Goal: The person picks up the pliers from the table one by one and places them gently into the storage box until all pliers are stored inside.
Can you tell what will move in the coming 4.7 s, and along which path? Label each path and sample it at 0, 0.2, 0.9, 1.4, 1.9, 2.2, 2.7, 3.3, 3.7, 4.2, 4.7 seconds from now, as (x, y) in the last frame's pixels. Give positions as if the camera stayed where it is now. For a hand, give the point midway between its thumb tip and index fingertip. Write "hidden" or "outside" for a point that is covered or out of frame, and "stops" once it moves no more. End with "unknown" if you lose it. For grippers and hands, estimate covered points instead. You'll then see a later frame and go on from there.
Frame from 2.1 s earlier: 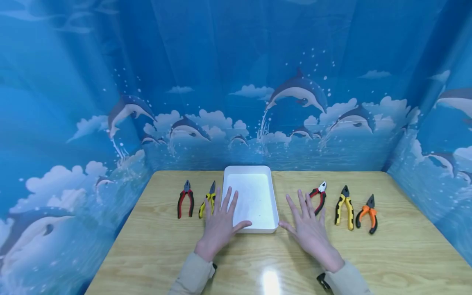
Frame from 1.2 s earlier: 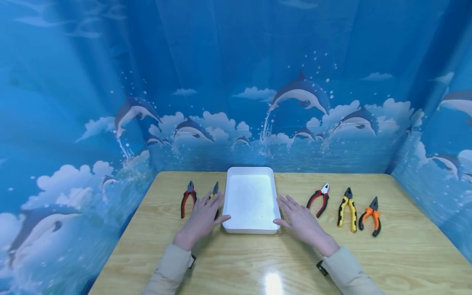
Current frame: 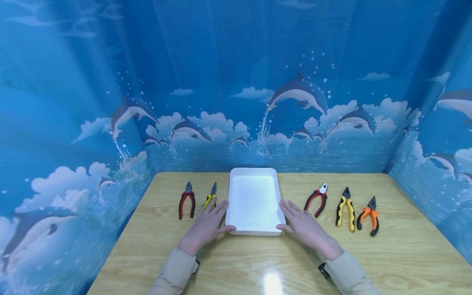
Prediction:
white plastic storage tray: (254, 202) (256, 202) (263, 202) (268, 201) stops
right hand: (278, 215) (280, 215) (289, 214) (293, 213) (294, 213) (291, 214) (290, 213) unknown

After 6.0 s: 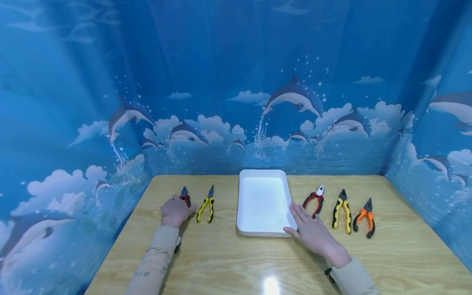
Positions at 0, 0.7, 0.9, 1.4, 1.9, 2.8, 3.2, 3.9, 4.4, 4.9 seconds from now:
red and black pliers: (184, 200) (185, 192) (188, 191) (202, 191) (213, 193) (253, 195) (255, 204) (255, 204) (250, 206) (250, 206)
left hand: (183, 206) (186, 200) (189, 199) (201, 201) (212, 204) (252, 205) (255, 211) (255, 211) (251, 205) (249, 200)

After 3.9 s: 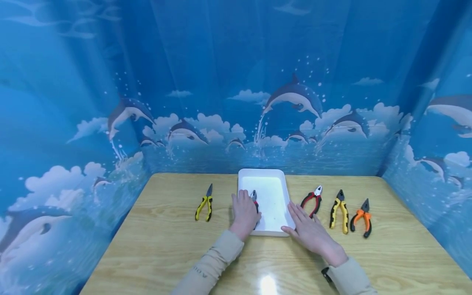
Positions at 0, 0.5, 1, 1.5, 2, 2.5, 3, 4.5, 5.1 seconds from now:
yellow needle-nose pliers: (206, 201) (206, 201) (206, 201) (208, 200) (208, 199) (208, 196) (216, 192) (262, 211) (264, 211)
left hand: (253, 210) (249, 204) (247, 199) (216, 189) (209, 207) (206, 201) (214, 197) (259, 214) (257, 209)

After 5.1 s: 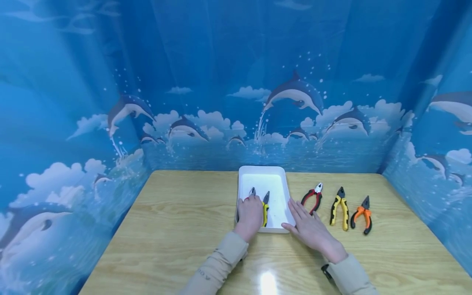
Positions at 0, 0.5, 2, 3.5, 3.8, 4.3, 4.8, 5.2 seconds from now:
left hand: (258, 206) (258, 208) (245, 211) stops

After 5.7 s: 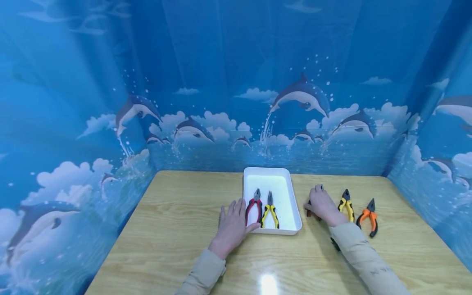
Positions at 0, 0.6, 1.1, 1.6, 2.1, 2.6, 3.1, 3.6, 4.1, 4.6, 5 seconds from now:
red and black pliers with shiny jaws: (316, 201) (311, 203) (311, 204) (310, 206) (311, 205) (312, 204) (311, 196) (308, 195) (300, 194) (285, 196) (280, 203)
right hand: (308, 204) (304, 212) (305, 210) (310, 213) (311, 216) (314, 212) (313, 205) (310, 205) (303, 205) (288, 206) (282, 212)

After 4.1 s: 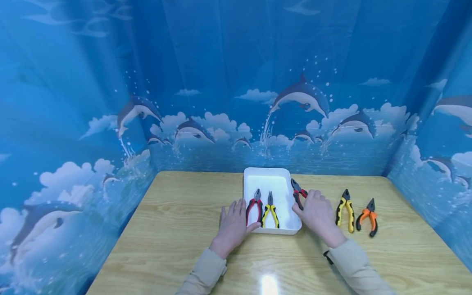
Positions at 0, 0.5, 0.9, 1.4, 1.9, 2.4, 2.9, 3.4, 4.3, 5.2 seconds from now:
red and black pliers with shiny jaws: (299, 193) (285, 196) (280, 202) (280, 205) (280, 206) stops
right hand: (303, 204) (288, 206) (283, 212) (282, 214) (282, 217) (285, 214) (282, 207) (297, 200) (343, 203) (343, 212)

